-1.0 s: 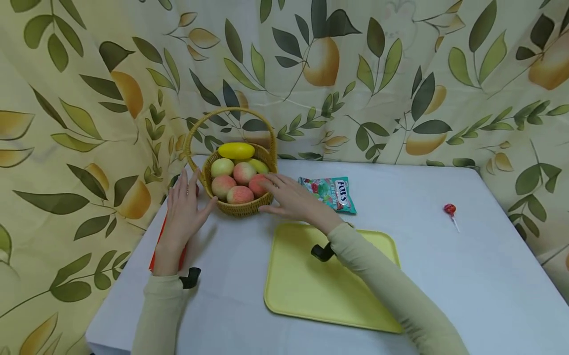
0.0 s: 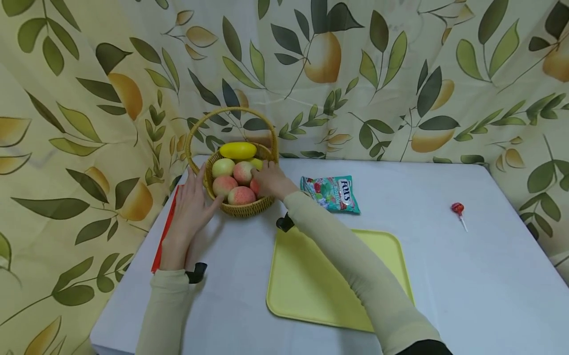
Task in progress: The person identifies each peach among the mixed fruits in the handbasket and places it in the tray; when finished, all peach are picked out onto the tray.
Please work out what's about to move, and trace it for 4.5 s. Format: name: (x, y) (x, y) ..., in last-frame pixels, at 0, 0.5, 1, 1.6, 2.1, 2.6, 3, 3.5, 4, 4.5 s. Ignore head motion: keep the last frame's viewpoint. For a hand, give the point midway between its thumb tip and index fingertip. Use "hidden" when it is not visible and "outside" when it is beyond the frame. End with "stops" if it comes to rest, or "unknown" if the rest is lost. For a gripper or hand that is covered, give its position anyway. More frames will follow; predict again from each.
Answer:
pink peach: (256, 185) (266, 179) (334, 210) (376, 229) (380, 240) (378, 244) (377, 248) (377, 247) (378, 247) hidden
left hand: (224, 180) (224, 179) (224, 178) (211, 174) (210, 169) stops
right hand: (266, 182) (270, 183) (330, 211) (375, 225) (379, 237) (379, 240) (374, 246) (376, 244) (375, 241) (342, 226)

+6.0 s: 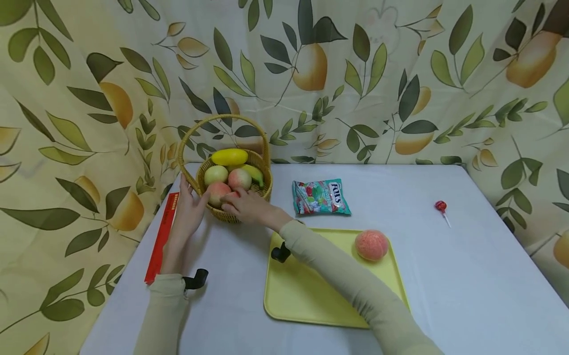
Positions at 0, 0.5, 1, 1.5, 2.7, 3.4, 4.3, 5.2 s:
pink peach: (231, 201) (232, 200) (242, 193) (277, 200) (306, 232) (305, 239) (299, 240) (297, 239)
right hand: (233, 203) (237, 196) (246, 195) (280, 199) (306, 234) (305, 239) (300, 241) (295, 239)

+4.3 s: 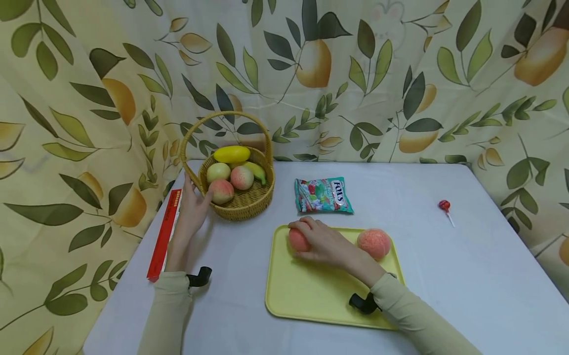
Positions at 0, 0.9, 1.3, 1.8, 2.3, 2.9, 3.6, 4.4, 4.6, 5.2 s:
pink peach: (242, 177) (242, 177) (242, 177) (242, 177) (241, 181) (250, 186) (297, 193) (369, 265) (382, 281) (389, 286)
right hand: (301, 239) (297, 237) (276, 215) (235, 189) (247, 183) (254, 184) (298, 195) (366, 265) (376, 281) (384, 282)

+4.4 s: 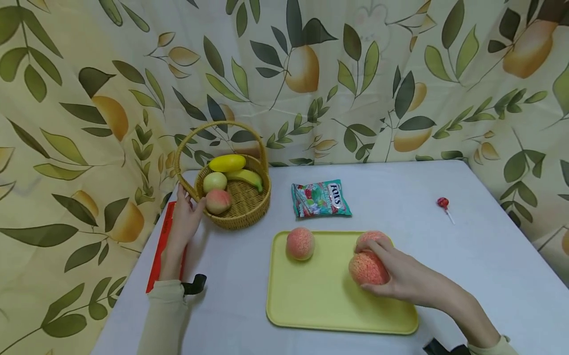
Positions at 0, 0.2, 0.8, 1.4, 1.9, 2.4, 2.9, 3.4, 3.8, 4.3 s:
pink peach: (368, 269) (382, 285) (390, 290) (386, 289) stops
pink peach: (218, 201) (218, 201) (218, 201) (218, 201) (218, 201) (218, 201) (217, 202) (235, 200) (268, 187) (298, 271)
right hand: (366, 269) (376, 284) (385, 284) (386, 283) (353, 245) (248, 198) (226, 202) (241, 199) (272, 194) (298, 276)

